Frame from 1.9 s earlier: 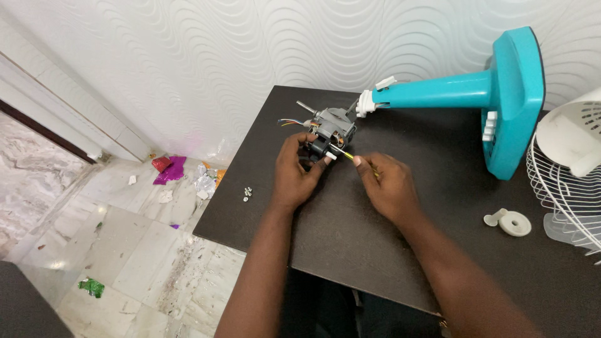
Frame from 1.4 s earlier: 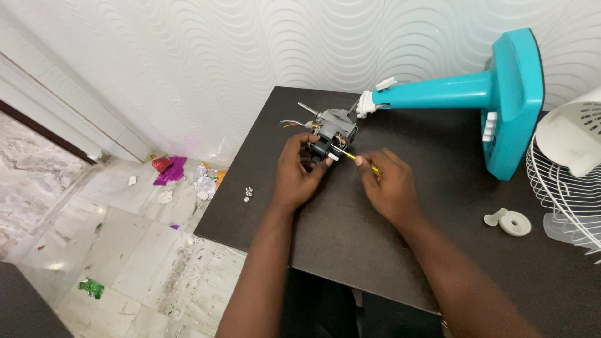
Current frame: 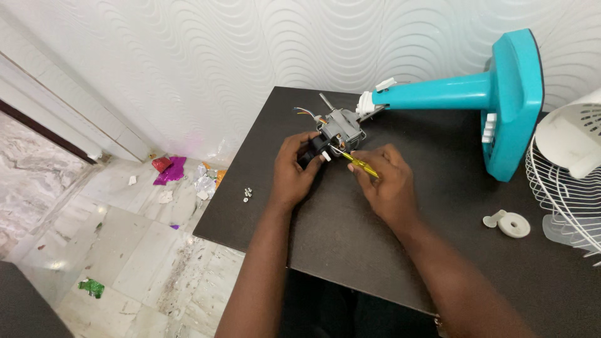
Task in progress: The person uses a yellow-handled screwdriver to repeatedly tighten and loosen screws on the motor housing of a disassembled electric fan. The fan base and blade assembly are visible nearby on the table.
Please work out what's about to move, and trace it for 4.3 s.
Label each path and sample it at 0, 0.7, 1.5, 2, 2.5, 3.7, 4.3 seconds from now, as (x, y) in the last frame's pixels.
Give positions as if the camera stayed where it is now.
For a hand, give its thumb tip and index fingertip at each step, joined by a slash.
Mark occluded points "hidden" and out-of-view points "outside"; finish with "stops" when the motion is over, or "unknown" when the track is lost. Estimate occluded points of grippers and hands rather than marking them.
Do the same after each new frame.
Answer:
yellow-handled screwdriver: (355, 161) (353, 161) (353, 161) (352, 159) (353, 160) (347, 173) (344, 173)
left hand: (323, 157)/(315, 133) (324, 158)/(317, 133) (324, 158)/(317, 132) (324, 159)/(318, 133) (324, 158)/(319, 133) (315, 144)/(313, 134) (317, 149)/(314, 133)
right hand: (351, 168)/(355, 154) (349, 169)/(355, 150) (350, 165)/(355, 148) (351, 164)/(355, 145) (350, 165)/(353, 144) (343, 177)/(348, 166) (341, 179)/(342, 170)

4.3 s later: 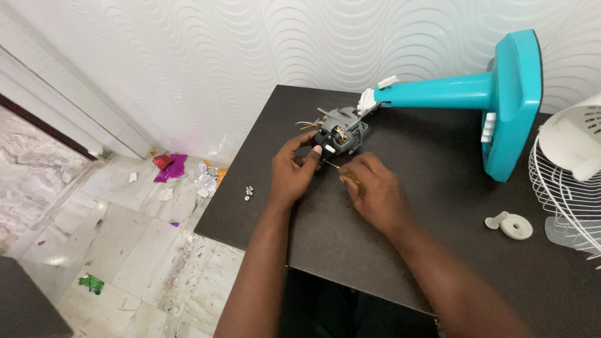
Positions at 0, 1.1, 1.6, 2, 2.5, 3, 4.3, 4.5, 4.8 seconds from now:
right hand: (341, 179)/(343, 170) (339, 180)/(345, 156) (341, 179)/(347, 154) (337, 181)/(341, 154) (343, 181)/(342, 155) (342, 173)/(346, 154) stops

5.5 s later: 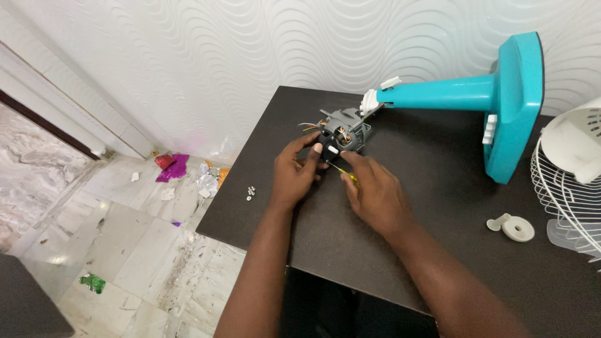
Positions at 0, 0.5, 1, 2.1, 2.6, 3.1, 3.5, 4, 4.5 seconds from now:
left hand: (320, 146)/(319, 133) (320, 146)/(319, 133) (319, 146)/(318, 132) (319, 147)/(318, 132) (319, 147)/(317, 133) (329, 153)/(319, 134) (332, 154)/(332, 143) (330, 153)/(333, 143) (319, 144)/(314, 133)
right hand: (342, 179)/(346, 154) (344, 175)/(347, 151) (342, 181)/(346, 155) (344, 180)/(343, 155) (341, 182)/(343, 156) (343, 180)/(348, 154) (352, 177)/(359, 155) (354, 174)/(361, 154) (346, 177)/(354, 156)

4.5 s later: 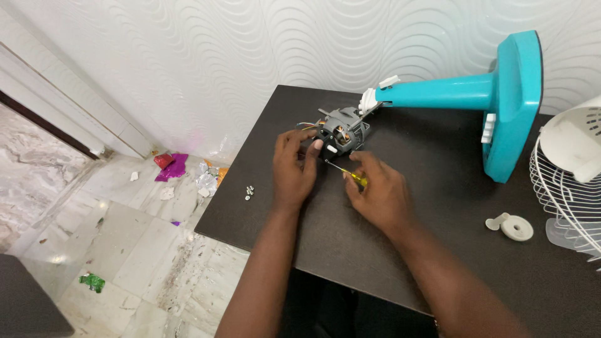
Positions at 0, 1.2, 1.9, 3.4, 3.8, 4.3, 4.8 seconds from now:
right hand: (346, 177)/(354, 156) (342, 179)/(346, 154) (342, 183)/(347, 153) (342, 183)/(346, 146) (342, 183)/(343, 147) (340, 182)/(339, 149) (343, 183)/(344, 150)

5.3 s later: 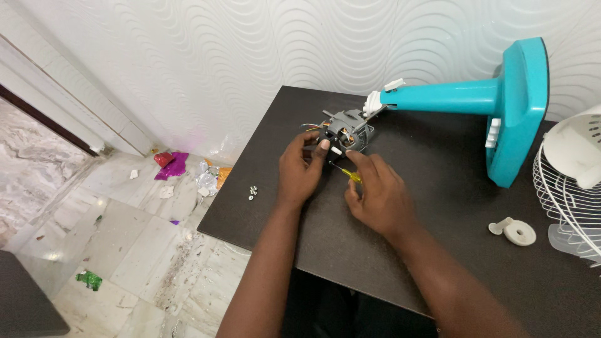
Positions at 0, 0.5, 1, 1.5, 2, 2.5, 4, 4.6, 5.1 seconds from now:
yellow-handled screwdriver: (349, 175) (363, 166) (362, 166) (359, 163) (355, 173) (354, 176) (351, 176) stops
left hand: (328, 141)/(320, 133) (335, 154)/(338, 144) (310, 151)/(316, 143) (314, 148)/(312, 133) (314, 137)/(312, 134) (322, 140)/(316, 135) stops
right hand: (351, 185)/(352, 153) (364, 174)/(371, 149) (362, 173)/(366, 153) (360, 172)/(363, 161) (356, 178)/(358, 167) (355, 179)/(356, 171) (349, 180)/(353, 153) (350, 183)/(348, 154) (343, 182)/(344, 158)

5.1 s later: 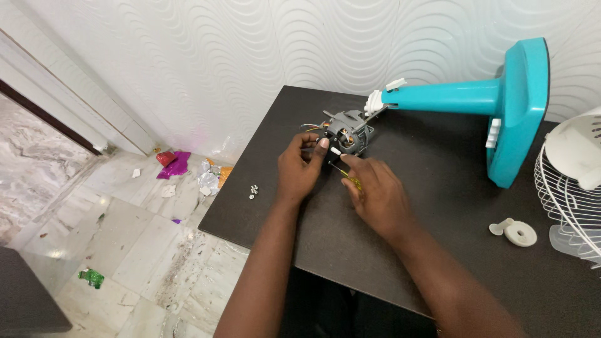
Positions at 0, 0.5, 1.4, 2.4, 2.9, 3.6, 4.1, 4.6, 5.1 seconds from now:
yellow-handled screwdriver: (349, 177) (349, 176) (353, 174) (349, 177) (362, 171) (357, 170) stops
left hand: (326, 140)/(318, 137) (326, 141)/(319, 137) (327, 142)/(320, 139) (332, 144)/(320, 136) (336, 155)/(321, 135) (337, 163)/(322, 141) (335, 161)/(322, 140) (334, 158)/(322, 141) (332, 158)/(319, 141)
right hand: (343, 182)/(345, 158) (344, 181)/(349, 154) (346, 178)/(350, 153) (345, 185)/(347, 161) (360, 176)/(363, 166) (356, 176)/(357, 163) (354, 174)/(357, 163) (356, 173)/(356, 161) (357, 174)/(358, 156)

